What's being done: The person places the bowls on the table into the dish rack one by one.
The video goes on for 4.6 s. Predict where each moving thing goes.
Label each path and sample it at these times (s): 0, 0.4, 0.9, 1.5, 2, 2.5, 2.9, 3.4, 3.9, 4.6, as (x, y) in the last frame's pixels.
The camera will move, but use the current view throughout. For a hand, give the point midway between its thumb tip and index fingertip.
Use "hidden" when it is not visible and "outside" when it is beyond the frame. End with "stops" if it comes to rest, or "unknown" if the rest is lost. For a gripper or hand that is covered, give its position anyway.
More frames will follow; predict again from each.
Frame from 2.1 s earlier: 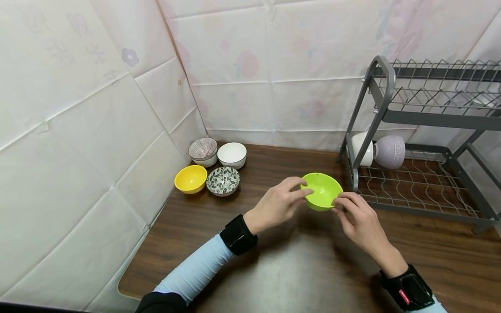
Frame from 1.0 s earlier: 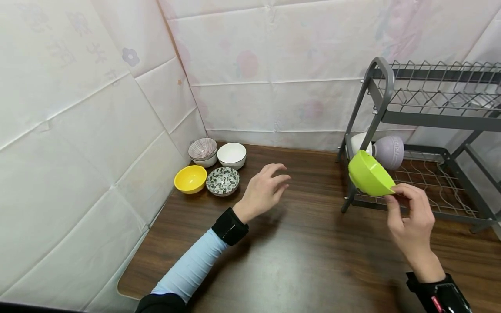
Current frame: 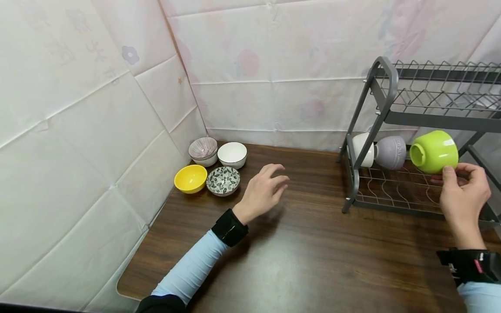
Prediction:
lime green bowl: (434, 152) (430, 153) (419, 156) stops
left hand: (281, 183) (280, 184) (279, 185) (277, 184) (278, 185) (272, 181) (261, 172) (255, 169) (223, 151) (200, 149)
right hand: (448, 166) (438, 161) (423, 163) (423, 165) (427, 166) (433, 163) (407, 167) (349, 188) (327, 199) (324, 203)

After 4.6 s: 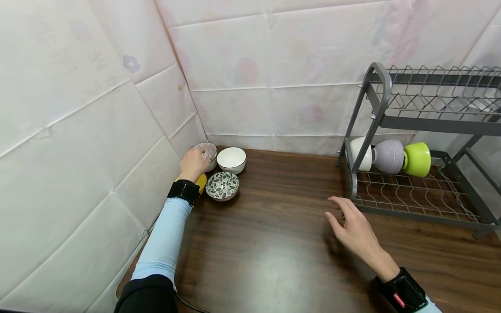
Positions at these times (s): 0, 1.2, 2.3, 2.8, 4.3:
pinkish striped bowl: (207, 151) (207, 151) (209, 151) (219, 142) (283, 168)
left hand: (199, 155) (199, 162) (195, 156) (206, 150) (269, 179)

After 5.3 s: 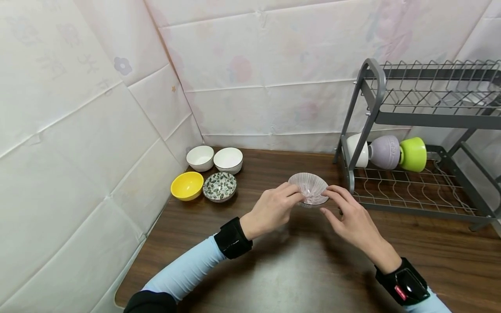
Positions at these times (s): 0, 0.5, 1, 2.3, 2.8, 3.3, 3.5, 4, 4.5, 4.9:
pinkish striped bowl: (308, 189) (313, 191) (314, 192) (340, 187) (371, 178) (394, 171) (402, 168) (424, 162) (442, 153) (453, 149)
right hand: (317, 203) (319, 210) (319, 211) (350, 202) (382, 194) (410, 184) (418, 182) (439, 175) (452, 162) (465, 156)

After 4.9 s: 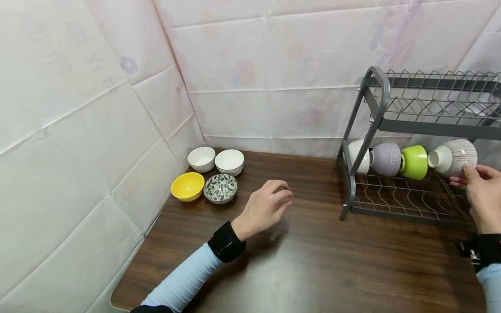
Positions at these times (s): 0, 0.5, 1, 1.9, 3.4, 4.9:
pinkish striped bowl: (454, 157) (454, 157) (442, 162) stops
left hand: (285, 200) (284, 200) (282, 200) (283, 202) (275, 201) (201, 168)
right hand: (465, 164) (460, 161) (453, 166) (449, 170) (342, 205) (324, 214)

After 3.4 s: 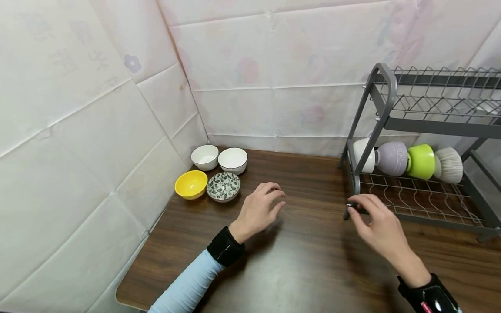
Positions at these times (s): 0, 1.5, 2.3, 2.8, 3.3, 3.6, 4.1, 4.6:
white ribbed bowl: (205, 157) (205, 157) (207, 154) (207, 154) (208, 153) (209, 148) (228, 139) (261, 155)
left hand: (278, 201) (204, 166) (203, 163) (201, 161) (197, 159) (198, 154) (220, 147) (249, 162)
right hand: (346, 205) (328, 214) (328, 218) (327, 219) (326, 220) (326, 219) (326, 217) (325, 215)

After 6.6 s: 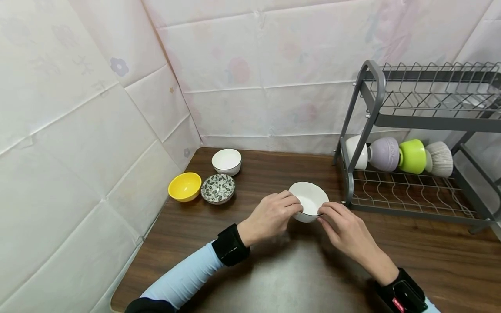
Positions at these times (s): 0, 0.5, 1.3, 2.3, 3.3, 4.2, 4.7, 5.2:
white ribbed bowl: (308, 201) (310, 202) (324, 192) (378, 169) (377, 166) (367, 177) stops
left hand: (292, 211) (292, 210) (282, 187) (274, 184) (272, 185) (270, 185) unknown
right hand: (313, 218) (315, 217) (337, 209) (398, 186) (386, 175) (370, 177) stops

